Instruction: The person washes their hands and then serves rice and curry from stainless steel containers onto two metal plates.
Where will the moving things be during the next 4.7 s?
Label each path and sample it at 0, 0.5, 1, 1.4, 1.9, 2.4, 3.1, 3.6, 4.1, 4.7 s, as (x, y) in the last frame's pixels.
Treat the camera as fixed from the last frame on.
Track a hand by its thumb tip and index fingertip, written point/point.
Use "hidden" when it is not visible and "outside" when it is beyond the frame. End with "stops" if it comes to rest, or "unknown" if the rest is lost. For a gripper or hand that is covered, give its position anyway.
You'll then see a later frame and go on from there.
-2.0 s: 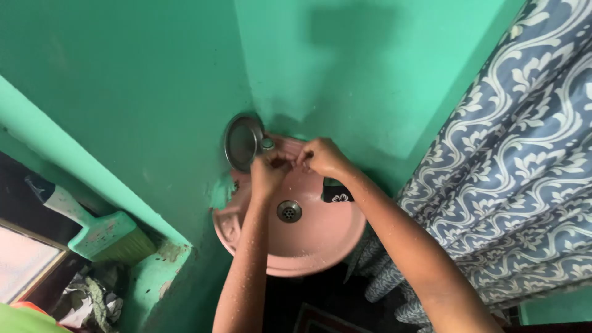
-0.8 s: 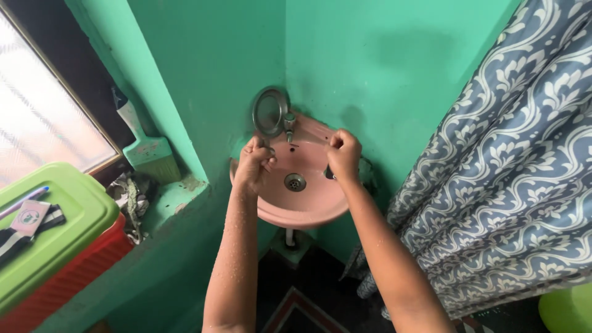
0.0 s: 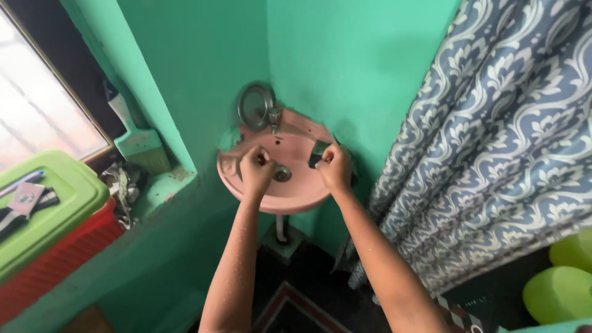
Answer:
left hand: (273, 178)/(266, 166) (313, 174)/(303, 161) (386, 213)/(390, 196) outside/(533, 302) outside outside outside outside outside outside
right hand: (324, 173)/(327, 168) (347, 183)/(354, 183) (415, 228)/(424, 225) outside/(526, 329) outside outside unknown

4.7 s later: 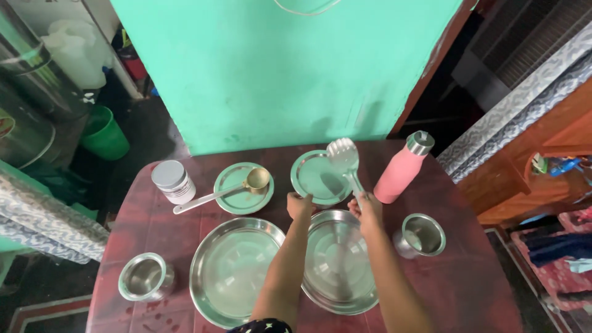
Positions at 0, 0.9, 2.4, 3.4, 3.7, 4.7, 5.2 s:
slotted steel serving spoon: (348, 165) (337, 167) (333, 182) (329, 178) (331, 175) (317, 176) (317, 176)
larger round steel lid: (322, 177) (272, 186) (327, 179) (324, 175) (325, 168) stops
left hand: (311, 193)/(301, 194) (256, 195)/(245, 190) (314, 201)/(311, 200) (310, 196)/(308, 198) (311, 192)/(313, 192) (226, 217)/(223, 213) (202, 264)/(196, 258)
right hand: (360, 193)/(356, 195) (353, 185)/(353, 178) (349, 197)/(346, 199) (344, 193)/(342, 199) (347, 191)/(343, 195) (290, 220)/(289, 219) (221, 219)/(220, 217)

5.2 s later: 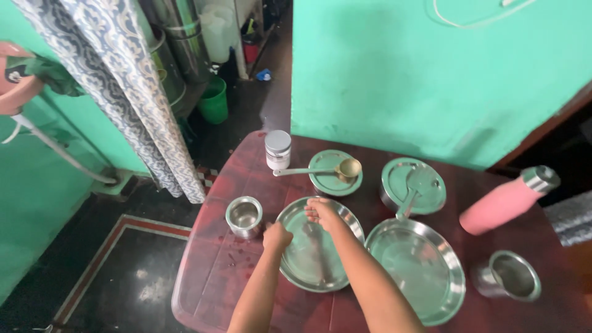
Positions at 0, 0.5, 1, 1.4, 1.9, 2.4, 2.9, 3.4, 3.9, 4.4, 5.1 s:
slotted steel serving spoon: (414, 190) (414, 190) (414, 190) (414, 190) (414, 190) (414, 190) (437, 188) (449, 189) (466, 175) (458, 183) (445, 183)
long-handled steel ladle: (322, 171) (322, 171) (337, 187) (354, 185) (361, 189) (366, 190) stops
left hand: (286, 234)/(281, 227) (287, 239)/(276, 232) (287, 237)/(280, 230) (291, 243)/(282, 229) (293, 244)/(289, 227) (320, 237)/(322, 225) (388, 214)/(388, 205) (410, 202)/(402, 205) (399, 198)/(389, 198) (400, 202)/(391, 202) (398, 203)/(391, 193)
right hand: (309, 202)/(308, 200) (295, 173)/(292, 171) (332, 211)/(330, 208) (359, 219)/(361, 214) (372, 221)/(370, 213) (410, 223)/(413, 219) (417, 206)/(441, 204) (449, 209)/(456, 197) (472, 197)/(473, 183) (462, 204)/(466, 192) (443, 206)/(453, 198)

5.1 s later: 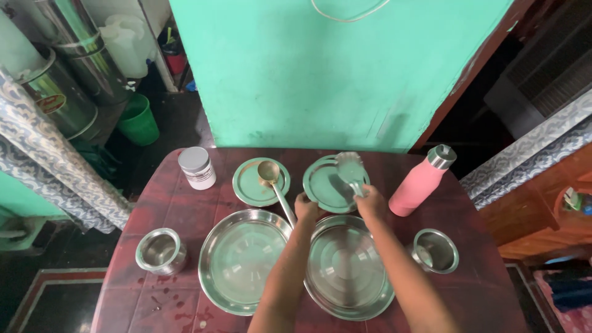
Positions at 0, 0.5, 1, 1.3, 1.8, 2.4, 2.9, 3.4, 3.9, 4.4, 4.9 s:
slotted steel serving spoon: (352, 173) (346, 180) (362, 179) (351, 178) (344, 189) (340, 180) (326, 179) (315, 197) (325, 206) (349, 260) (360, 237)
larger round steel lid: (334, 186) (335, 187) (290, 175) (291, 175) (293, 177) (269, 182) (237, 194) (237, 196) (257, 210) (276, 220) (269, 216)
left hand: (316, 200)/(309, 191) (318, 203)/(312, 198) (282, 191)/(270, 188) (284, 195)/(272, 191) (285, 197)/(273, 193) (262, 201)/(250, 199) (228, 215)/(216, 213) (225, 217)/(213, 213) (241, 230)/(230, 225) (258, 240)/(248, 231) (251, 236)/(242, 229)
right hand: (357, 195)/(365, 184) (356, 202)/(360, 188) (369, 183)/(368, 183) (360, 185)/(360, 185) (350, 191)/(353, 194) (343, 187)/(343, 192) (334, 186)/(337, 188) (329, 201)/(330, 202) (337, 218)/(337, 218) (356, 268)/(362, 263) (367, 266)/(371, 254)

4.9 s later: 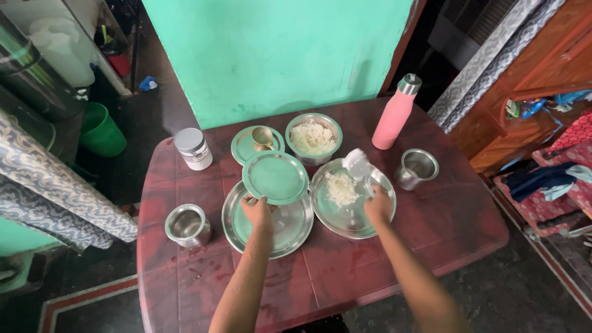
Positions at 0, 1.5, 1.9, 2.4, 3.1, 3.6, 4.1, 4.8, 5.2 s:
slotted steel serving spoon: (361, 171) (331, 138) (327, 149) (322, 153) (356, 182) (365, 184) (369, 167) (325, 142) (317, 138)
larger round steel lid: (275, 178) (276, 156) (274, 159) (273, 166) (280, 179) (278, 184) (286, 169) (312, 139) (312, 130)
left hand: (265, 197)/(254, 194) (266, 180)/(255, 180) (265, 182)/(254, 181) (268, 187)/(255, 185) (269, 198)/(257, 195) (268, 202)/(257, 199) (276, 189)/(264, 186) (306, 167)/(296, 159) (310, 176)/(308, 170)
right hand: (371, 197)/(372, 186) (336, 138)/(339, 142) (332, 146)/(342, 153) (330, 153)/(337, 162) (363, 186)/(365, 191) (369, 197)/(377, 196) (377, 186)/(381, 184) (335, 161)/(336, 161) (326, 155)/(327, 155)

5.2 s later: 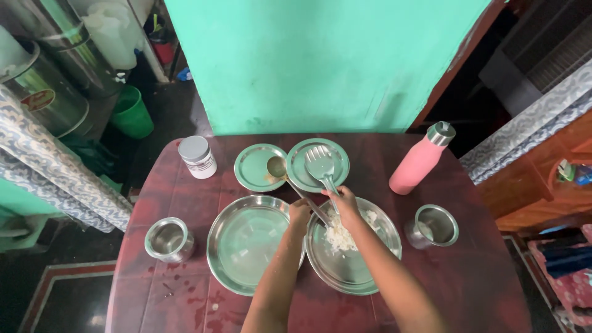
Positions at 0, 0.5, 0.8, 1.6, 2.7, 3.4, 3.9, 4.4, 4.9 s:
slotted steel serving spoon: (323, 169) (325, 167) (320, 165) (334, 157) (362, 148) (338, 146) (342, 159) (340, 175) (339, 174)
larger round steel lid: (317, 165) (317, 165) (317, 165) (317, 165) (305, 153) (273, 152) (281, 159) (284, 160) (285, 167)
long-handled steel ladle: (296, 189) (272, 175) (257, 168) (238, 174) stops
left hand: (309, 205)/(309, 198) (282, 197)/(276, 189) (250, 192)/(251, 185) (295, 185)/(289, 180) (301, 172)/(289, 168) (275, 177)/(261, 172) (278, 186)/(267, 179) (283, 185)/(272, 176) (284, 191)/(271, 182)
right hand: (329, 190)/(330, 189) (329, 187)/(329, 187) (327, 185)/(327, 184) (340, 177)/(339, 177) (368, 174)/(369, 172) (349, 150)/(349, 147) (354, 159)/(359, 160) (340, 173)/(346, 178) (337, 177)/(347, 180)

